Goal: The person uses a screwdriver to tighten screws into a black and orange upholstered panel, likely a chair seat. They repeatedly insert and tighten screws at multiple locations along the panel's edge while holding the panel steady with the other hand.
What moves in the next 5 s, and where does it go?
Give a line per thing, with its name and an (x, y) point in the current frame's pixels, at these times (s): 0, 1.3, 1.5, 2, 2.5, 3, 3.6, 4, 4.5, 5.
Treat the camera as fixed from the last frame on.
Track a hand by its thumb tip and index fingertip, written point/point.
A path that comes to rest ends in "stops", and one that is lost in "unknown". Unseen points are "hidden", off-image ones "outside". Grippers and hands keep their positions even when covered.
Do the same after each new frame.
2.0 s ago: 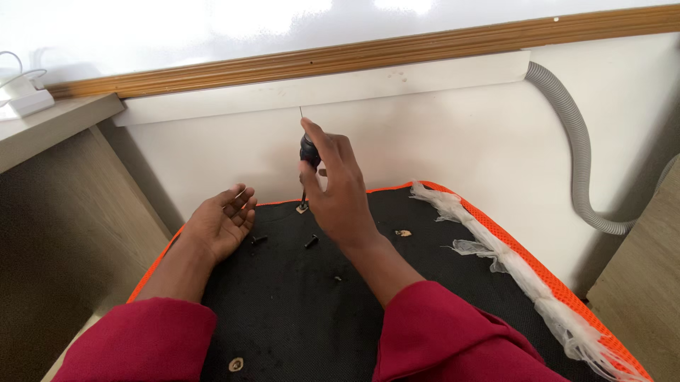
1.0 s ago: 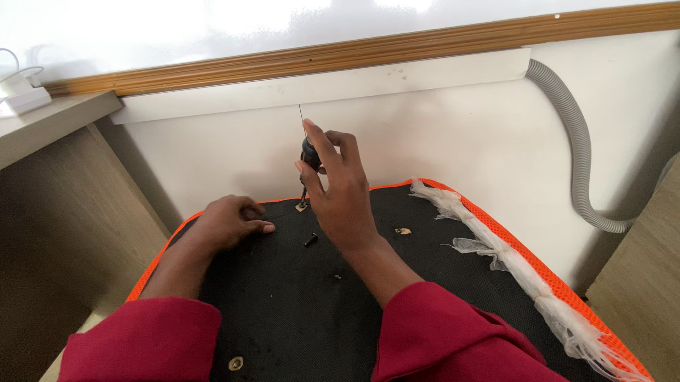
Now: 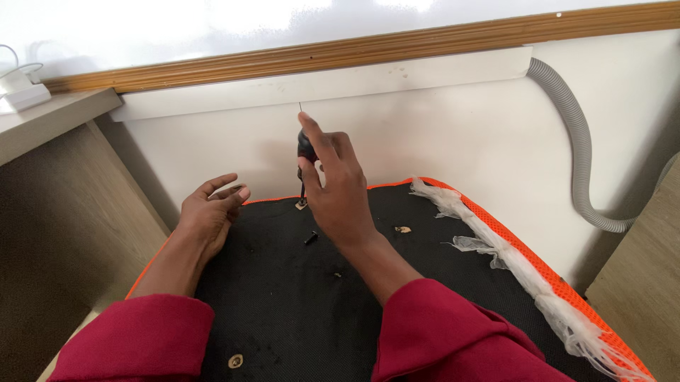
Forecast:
left hand: (245, 190)/(237, 178) (230, 180)/(231, 177) (240, 181)/(242, 179) (235, 180)/(242, 181) (232, 183)/(238, 183) (227, 184)/(236, 183) (231, 183)/(239, 184) stops
right hand: (299, 160)/(303, 114) (310, 157)/(314, 114) (306, 154)/(305, 113) (305, 153)/(309, 111) (303, 156)/(314, 114) (308, 153)/(318, 108) (306, 151)/(318, 107) (310, 152)/(315, 112) stops

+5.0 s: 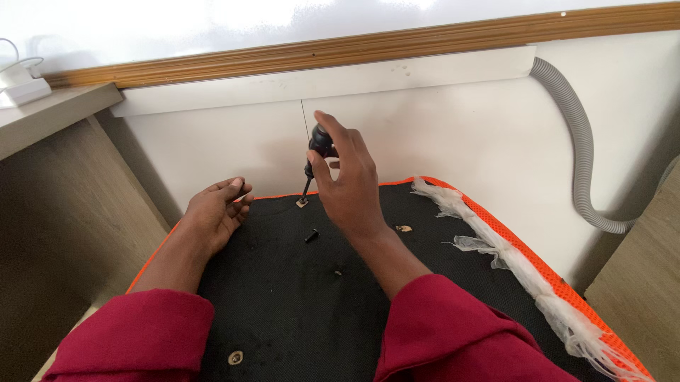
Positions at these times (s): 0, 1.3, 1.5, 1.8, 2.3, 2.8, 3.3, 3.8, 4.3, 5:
black and red screwdriver: (313, 159) (315, 161) (309, 159) (309, 159) (303, 158) (313, 158) (341, 153) (342, 152) (396, 150) (378, 222)
black bolt: (241, 189) (241, 190) (240, 191) (241, 191) (239, 192) (247, 190) (267, 184) hidden hidden hidden
small metal screw: (303, 201) (302, 201) (302, 201) (301, 200) (301, 199) (313, 199) (333, 193) (331, 194) (323, 194) (323, 194)
left hand: (235, 182)/(242, 182) (236, 184)/(244, 182) (236, 184)/(243, 182) (236, 183)/(244, 182) (235, 186)/(242, 183) (241, 181)/(251, 183) (268, 173)/(275, 169) (270, 191)/(277, 177) (304, 186)/(290, 189) (338, 186)/(328, 187)
right hand: (311, 150)/(317, 112) (311, 154)/(321, 119) (311, 156)/(316, 114) (311, 159)/(315, 116) (302, 159)/(307, 117) (314, 157)/(314, 111) (337, 151)/(346, 107) (342, 148)/(351, 102) (417, 125)/(447, 93) (362, 186)/(373, 170)

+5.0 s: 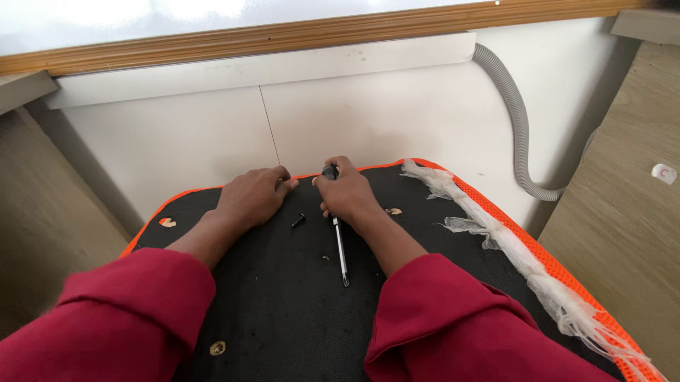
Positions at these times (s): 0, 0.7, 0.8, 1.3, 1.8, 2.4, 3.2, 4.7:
black and red screwdriver: (335, 214) (349, 192) (352, 189) (327, 182) (330, 143) (303, 148) (298, 152) (291, 150)
left hand: (294, 181)/(284, 182) (278, 185)/(277, 183) (271, 180)/(270, 182) (253, 178)/(266, 182) (272, 188)/(269, 186) (273, 192)/(274, 186) (269, 193)/(270, 189) (265, 194)/(272, 187)
right hand: (317, 180)/(329, 164) (363, 154)/(383, 140) (369, 154)/(389, 143) (333, 152)/(343, 149) (334, 128)/(377, 104) (297, 141)/(325, 112) (298, 144)/(323, 112) (291, 146)/(304, 107)

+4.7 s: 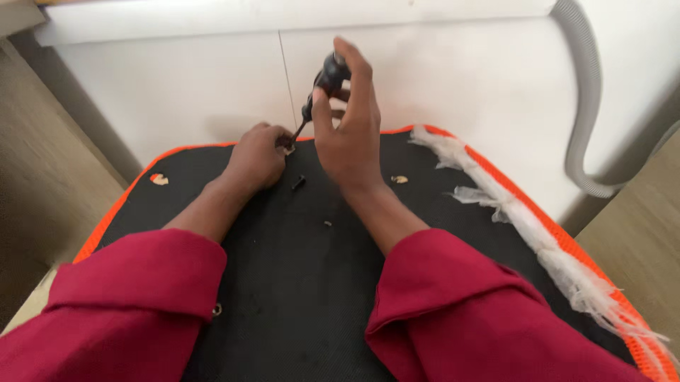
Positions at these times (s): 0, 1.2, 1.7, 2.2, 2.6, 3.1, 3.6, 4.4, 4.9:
black and red screwdriver: (318, 97) (324, 97) (315, 95) (312, 100) (316, 97) (303, 81) (304, 88) (359, 158) (345, 189)
left hand: (282, 147)/(290, 140) (270, 147)/(280, 145) (268, 151)/(279, 148) (270, 149)/(278, 145) (270, 149)/(278, 147) (272, 149)/(281, 145) (274, 144)/(284, 142) (294, 137)/(289, 141) (290, 146)/(288, 145)
right hand: (318, 92)/(338, 43) (332, 94)/(358, 40) (317, 96)/(340, 45) (312, 100)/(336, 51) (323, 99)/(351, 44) (305, 77)/(322, 23) (302, 78)/(322, 26) (342, 112)/(363, 100) (311, 144)/(328, 128)

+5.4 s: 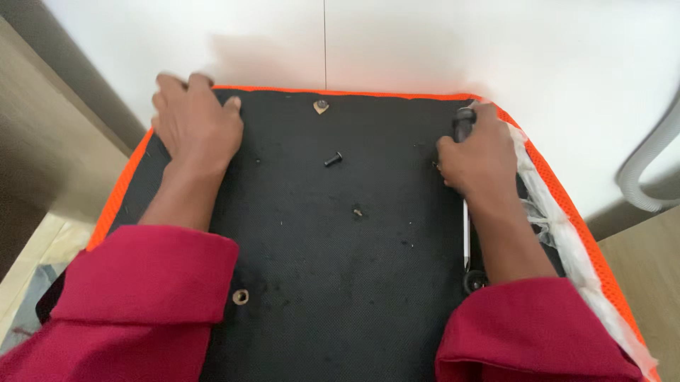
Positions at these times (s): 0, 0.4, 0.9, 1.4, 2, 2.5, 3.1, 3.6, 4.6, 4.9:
black and red screwdriver: (465, 189) (471, 189) (560, 184) (524, 200) (537, 201) (541, 217) (518, 191) (554, 190) (580, 202) (537, 190)
black and orange chair seat: (336, 253) (350, 248) (345, 249) (347, 245) (348, 253) (345, 263) (334, 250) (356, 227) (386, 233) (386, 233)
left hand: (236, 99)/(210, 83) (215, 96)/(174, 114) (199, 102)/(182, 135) (202, 104)/(168, 141) (201, 112)/(172, 149) (193, 110)/(167, 149) (192, 114)/(164, 154) (212, 92)/(179, 127) (342, 125)/(339, 113) (343, 127)/(340, 118)
right hand: (445, 141)/(472, 107) (455, 140)/(474, 115) (518, 119)/(542, 119) (491, 148)/(517, 152) (511, 137)/(543, 128) (513, 147)/(547, 143) (495, 133)/(525, 125) (525, 128)/(556, 121) (593, 116)/(602, 100) (579, 118)/(576, 95)

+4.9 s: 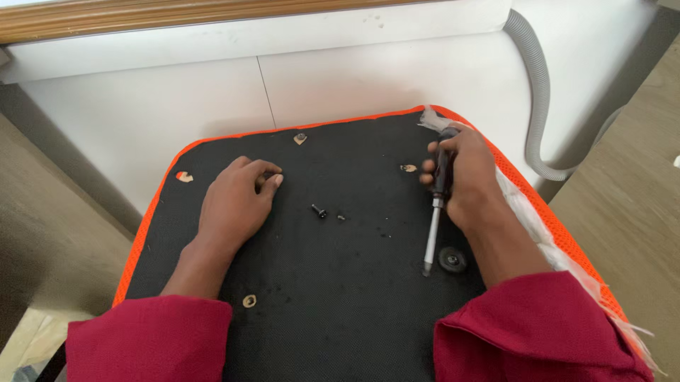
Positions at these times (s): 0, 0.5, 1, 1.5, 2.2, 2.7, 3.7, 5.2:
black and red screwdriver: (439, 198) (417, 194) (417, 196) (442, 223) (410, 136) (368, 169) (353, 193) (392, 172)
black and orange chair seat: (327, 253) (327, 253) (305, 252) (312, 279) (294, 252) (294, 252) (294, 252) (304, 219)
left hand: (278, 178)/(275, 171) (223, 135)/(226, 123) (211, 155)/(220, 136) (199, 141)/(210, 127) (263, 162)/(267, 159) (314, 174)/(311, 163) (267, 156)/(252, 165) (191, 138)/(156, 123)
right hand: (446, 142)/(444, 125) (408, 140)/(413, 135) (384, 148)/(395, 128) (404, 167)/(410, 144) (432, 107)/(480, 86) (360, 133)/(381, 111) (331, 136)/(344, 126) (418, 120)/(438, 88)

